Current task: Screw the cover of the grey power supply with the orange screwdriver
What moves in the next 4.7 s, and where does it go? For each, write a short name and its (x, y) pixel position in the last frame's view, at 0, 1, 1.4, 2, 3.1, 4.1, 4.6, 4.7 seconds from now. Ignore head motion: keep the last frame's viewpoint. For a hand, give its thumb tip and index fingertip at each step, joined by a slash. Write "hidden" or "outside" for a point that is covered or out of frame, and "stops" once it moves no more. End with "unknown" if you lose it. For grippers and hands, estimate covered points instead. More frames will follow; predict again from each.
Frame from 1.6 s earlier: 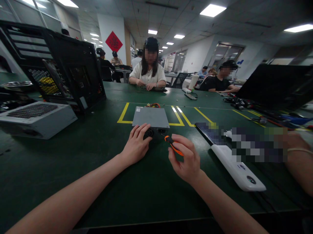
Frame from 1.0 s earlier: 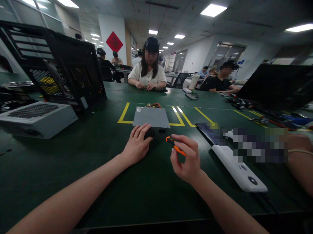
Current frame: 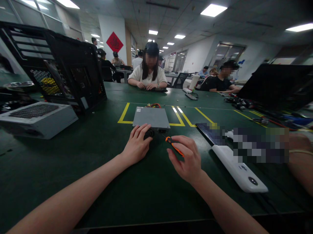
orange and black screwdriver: (174, 145) (172, 144) (173, 143) (172, 145) (168, 150) (165, 147) stops
right hand: (172, 151)/(173, 145) (171, 152)/(171, 145) (173, 151)/(171, 145) (172, 151)/(172, 146) (167, 157)/(163, 158) (165, 155)/(164, 150) stops

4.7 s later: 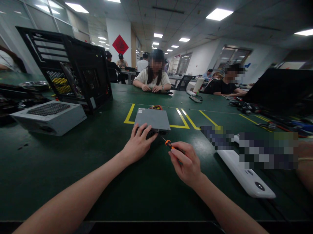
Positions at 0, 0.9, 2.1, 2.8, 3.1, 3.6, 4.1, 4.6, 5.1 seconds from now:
orange and black screwdriver: (171, 146) (182, 150) (185, 151) (186, 152) (184, 154) (177, 157) (174, 159) (176, 158) (174, 167)
left hand: (149, 142)/(157, 135) (149, 144)/(157, 136) (154, 146)/(156, 147) (159, 154)/(156, 151) (159, 154)/(156, 150) (159, 155)/(156, 152) (159, 153)/(156, 146) (156, 149)/(157, 146) (155, 147)/(157, 146)
right hand: (173, 155)/(170, 151) (179, 153)/(184, 146) (181, 148)/(187, 138) (185, 150)/(190, 144) (183, 153)/(188, 148) (174, 156)/(176, 156) (172, 160)/(171, 162) (174, 160)/(174, 160) (168, 167)/(167, 160)

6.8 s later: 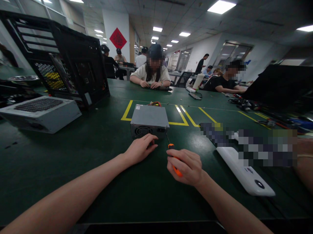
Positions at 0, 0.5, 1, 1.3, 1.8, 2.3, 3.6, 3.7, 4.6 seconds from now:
orange and black screwdriver: (173, 157) (174, 155) (176, 155) (176, 153) (176, 148) (180, 145) (181, 145) (180, 146) (182, 144)
left hand: (156, 146)/(158, 140) (156, 147)/(158, 140) (156, 147)/(158, 140) (156, 147)/(158, 140) (156, 147)/(158, 140) (157, 147)/(159, 140) (151, 142)/(155, 137) stops
right hand: (169, 161)/(168, 161) (170, 160)/(169, 159) (171, 163)/(172, 158) (174, 159)/(176, 154) (175, 157)/(173, 154) (179, 154)/(176, 150) (178, 151)/(179, 148) (178, 150)/(179, 148) (181, 149)/(183, 145)

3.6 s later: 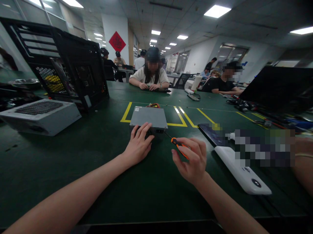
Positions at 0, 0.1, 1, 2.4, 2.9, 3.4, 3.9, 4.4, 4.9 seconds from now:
orange and black screwdriver: (179, 146) (178, 147) (180, 145) (189, 153) (172, 146) (182, 148) (179, 147) stops
left hand: (150, 143)/(154, 138) (150, 143)/(154, 138) (150, 143)/(154, 138) (156, 143)/(165, 136) (155, 142)/(163, 139) (154, 142)/(163, 136) (154, 142)/(165, 134) stops
right hand: (176, 151)/(177, 148) (176, 151)/(176, 149) (179, 150)/(180, 146) (181, 148)/(191, 149) (172, 149)/(172, 145) (181, 150)/(182, 150) (178, 151)/(178, 149) (176, 153)/(175, 150) (179, 153)/(177, 148)

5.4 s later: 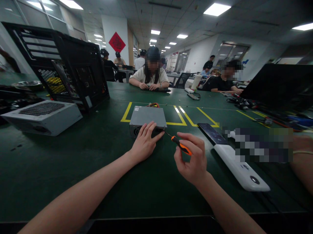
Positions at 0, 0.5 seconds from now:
right hand: (179, 147)/(179, 140) (184, 145)/(189, 139)

